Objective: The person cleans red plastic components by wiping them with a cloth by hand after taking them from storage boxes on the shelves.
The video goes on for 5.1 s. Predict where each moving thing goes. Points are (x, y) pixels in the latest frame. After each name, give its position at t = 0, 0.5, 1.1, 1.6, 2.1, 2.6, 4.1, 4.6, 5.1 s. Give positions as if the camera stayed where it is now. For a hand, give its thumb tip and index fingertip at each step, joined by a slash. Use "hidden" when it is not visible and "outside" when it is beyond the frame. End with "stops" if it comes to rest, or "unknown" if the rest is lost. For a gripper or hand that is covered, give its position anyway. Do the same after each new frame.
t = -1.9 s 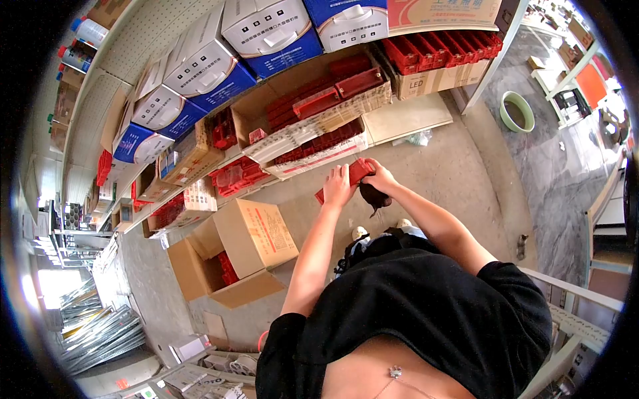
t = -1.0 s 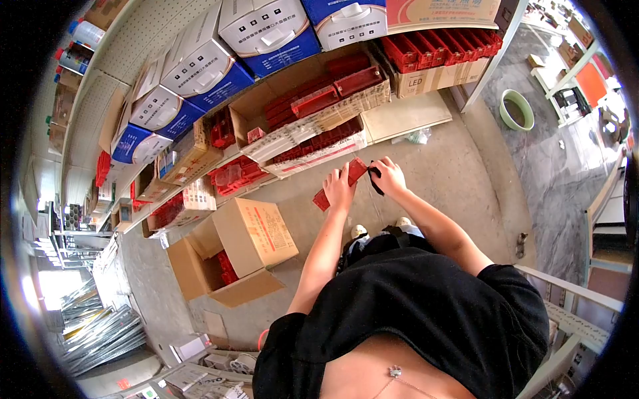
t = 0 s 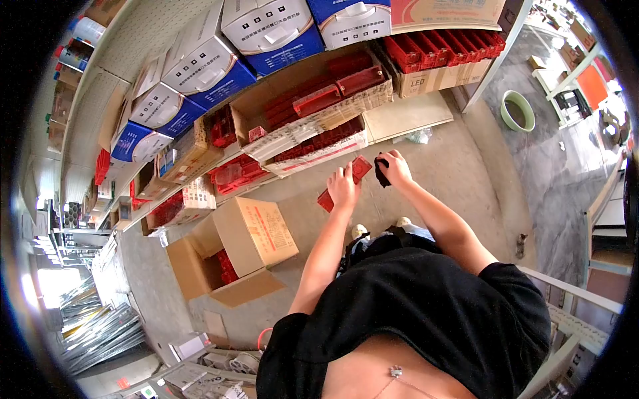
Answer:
dark brown cloth: (381, 172) (377, 170) (381, 188) (380, 174) (387, 190) (377, 176) (381, 176) (391, 172) (382, 176)
left hand: (358, 182)/(350, 162) (360, 182)/(356, 162) (361, 187)/(356, 169) (361, 190)/(352, 173) (360, 188)/(355, 170) (360, 187)/(358, 170) (362, 186)/(362, 171) (359, 177)/(347, 162) (357, 177)/(346, 167)
right hand: (380, 163)/(379, 157) (375, 167)/(373, 161) (375, 172)/(374, 166) (384, 171)/(385, 163) (381, 172)/(381, 166) (373, 173)/(371, 165) (379, 170)/(376, 163) (390, 156)/(385, 145) (384, 162)/(379, 159)

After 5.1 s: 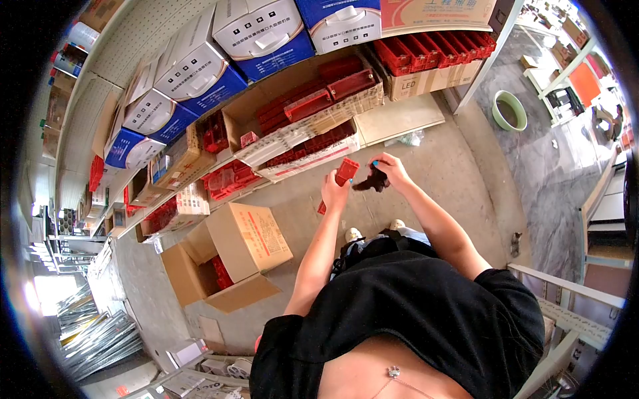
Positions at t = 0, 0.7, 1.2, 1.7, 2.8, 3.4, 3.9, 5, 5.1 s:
left hand: (349, 180)/(337, 171) (358, 181)/(351, 166) (360, 183)/(353, 175) (361, 184)/(357, 174) (350, 176)/(345, 170) (351, 176)/(346, 169) (352, 176)/(347, 170) (365, 177)/(357, 167) (365, 176)/(357, 167)
right hand: (375, 165)/(370, 162) (363, 165)/(366, 162) (368, 175)/(366, 170) (367, 171)/(368, 171) (370, 167)/(363, 164) (368, 167)/(366, 163) (369, 164)/(368, 158) (363, 168)/(361, 164) (362, 167)/(361, 163)

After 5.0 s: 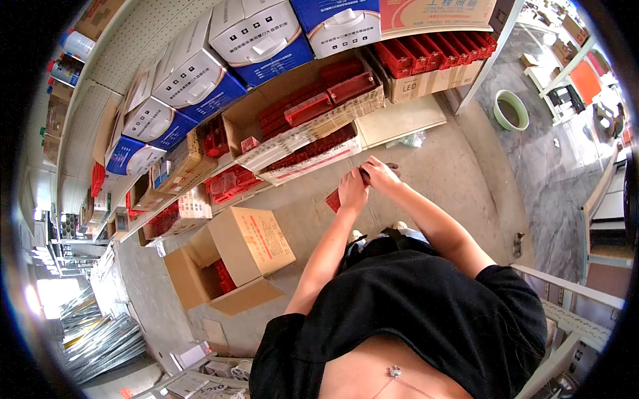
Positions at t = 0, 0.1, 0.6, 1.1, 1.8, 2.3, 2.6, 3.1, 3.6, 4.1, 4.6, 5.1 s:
long red plastic junction box: (348, 190) (349, 189) (350, 189) (351, 188) (355, 177) (355, 176) (358, 177) (359, 177) (362, 178) (360, 176) (361, 184) (360, 185)
dark brown cloth: (373, 174) (374, 173) (394, 172) (374, 170) (389, 186) (383, 184) (379, 178) (374, 184) (378, 180) (399, 182) (371, 182) (373, 187)
left hand: (366, 183)/(358, 173) (366, 182)/(358, 173) (365, 183)/(358, 174) (362, 187)/(358, 175) (343, 191)/(340, 175) (350, 187)/(343, 173) (354, 187)/(349, 171) (356, 188)/(353, 172) (359, 187)/(356, 174) (352, 191)/(341, 175) (361, 191)/(356, 179) (363, 193)/(357, 180)
right hand: (364, 174)/(362, 170) (363, 173)/(362, 169) (367, 171)/(367, 167) (375, 169)/(371, 164) (382, 163)/(380, 159) (376, 165)/(379, 160) (373, 164)/(372, 158) (370, 169)/(368, 164) (373, 168)/(371, 164) (390, 160)/(391, 156) (372, 173)/(369, 169) (370, 172)/(368, 169)

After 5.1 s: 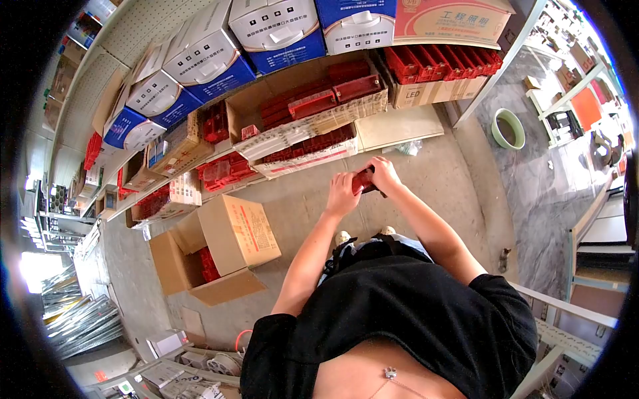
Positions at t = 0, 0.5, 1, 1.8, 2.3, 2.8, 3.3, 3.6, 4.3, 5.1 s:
long red plastic junction box: (358, 181) (357, 183) (362, 175) (355, 178) (357, 178) (352, 169) (350, 164) (352, 167) (338, 160) (365, 148)
dark brown cloth: (370, 185) (370, 189) (382, 173) (365, 186) (367, 186) (380, 186) (374, 182) (371, 183) (364, 180) (350, 195)
left hand: (361, 188)/(356, 175) (359, 189)/(355, 172) (362, 184)/(344, 161) (365, 187)/(349, 164) (364, 185)/(350, 164) (338, 168)/(327, 165) (330, 174)/(342, 174) (338, 177)/(349, 178) (326, 174)/(349, 171) (345, 178)/(351, 182)
right hand: (369, 169)/(367, 166) (365, 174)/(364, 169) (373, 164)/(373, 161) (362, 174)/(360, 167) (362, 173)/(360, 167) (386, 157)/(388, 155) (376, 162)/(377, 160) (368, 163)/(371, 161) (377, 161)/(373, 164) (368, 151)/(373, 141)

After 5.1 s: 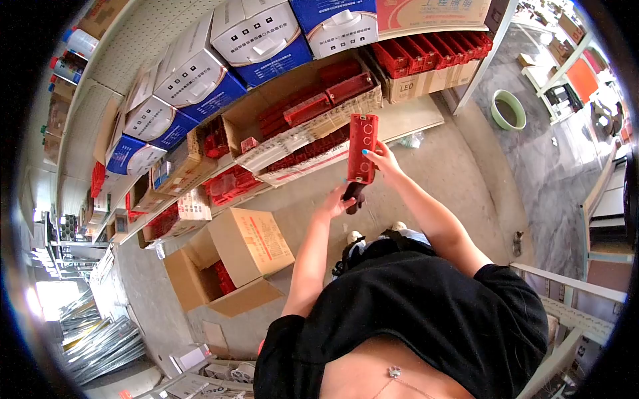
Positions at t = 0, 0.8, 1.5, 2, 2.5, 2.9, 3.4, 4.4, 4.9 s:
long red plastic junction box: (362, 149) (367, 162) (357, 163) (361, 184) (367, 184) (372, 178) (378, 172) (396, 148) (384, 152)
dark brown cloth: (353, 197) (354, 196) (356, 186) (327, 183) (329, 186) (371, 205) (374, 195) (347, 192) (378, 175)
left hand: (346, 180)/(352, 184) (363, 182)/(359, 173) (363, 180)/(347, 178) (343, 168)/(326, 166) (354, 182)/(358, 173) (374, 206)/(380, 199) (373, 208)/(379, 200) (350, 188)/(346, 182) (380, 191)/(384, 180)
right hand: (365, 151)/(369, 141) (367, 163)/(378, 150) (359, 168)/(366, 149) (360, 181)/(363, 170) (364, 181)/(367, 170) (371, 178)/(377, 167) (378, 172)/(384, 162) (399, 149)/(408, 134) (387, 156)/(397, 138)

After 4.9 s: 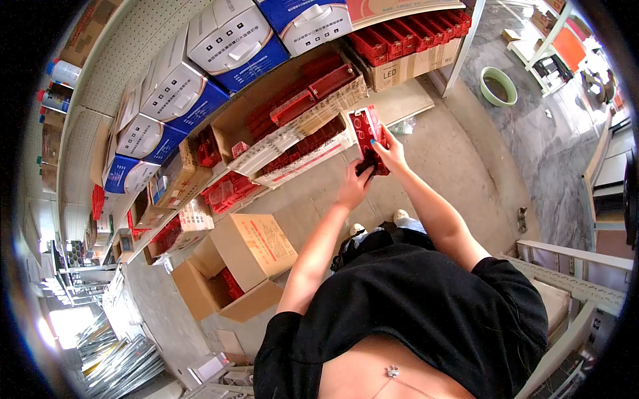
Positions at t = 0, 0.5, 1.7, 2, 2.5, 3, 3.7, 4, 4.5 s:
long red plastic junction box: (369, 140) (363, 149) (367, 152) (365, 159) (364, 181) (359, 178) (374, 146) (378, 143) (407, 130)
dark brown cloth: (366, 164) (371, 170) (371, 176) (368, 183) (317, 185) (329, 176) (355, 171) (365, 171) (401, 174)
left hand: (371, 179)/(373, 168) (372, 192)/(379, 173) (370, 189)/(374, 179) (366, 192)/(371, 185) (338, 178)/(345, 170) (339, 176)/(340, 170) (346, 163)/(348, 155) (359, 164)/(362, 154) (407, 157)/(402, 155)
right hand: (373, 143)/(381, 124) (369, 155)/(374, 135) (370, 154)/(375, 137) (367, 158)/(370, 145) (363, 180)/(362, 166) (357, 175)/(361, 165) (378, 145)/(380, 133) (384, 144)/(387, 129) (414, 127)/(416, 124)

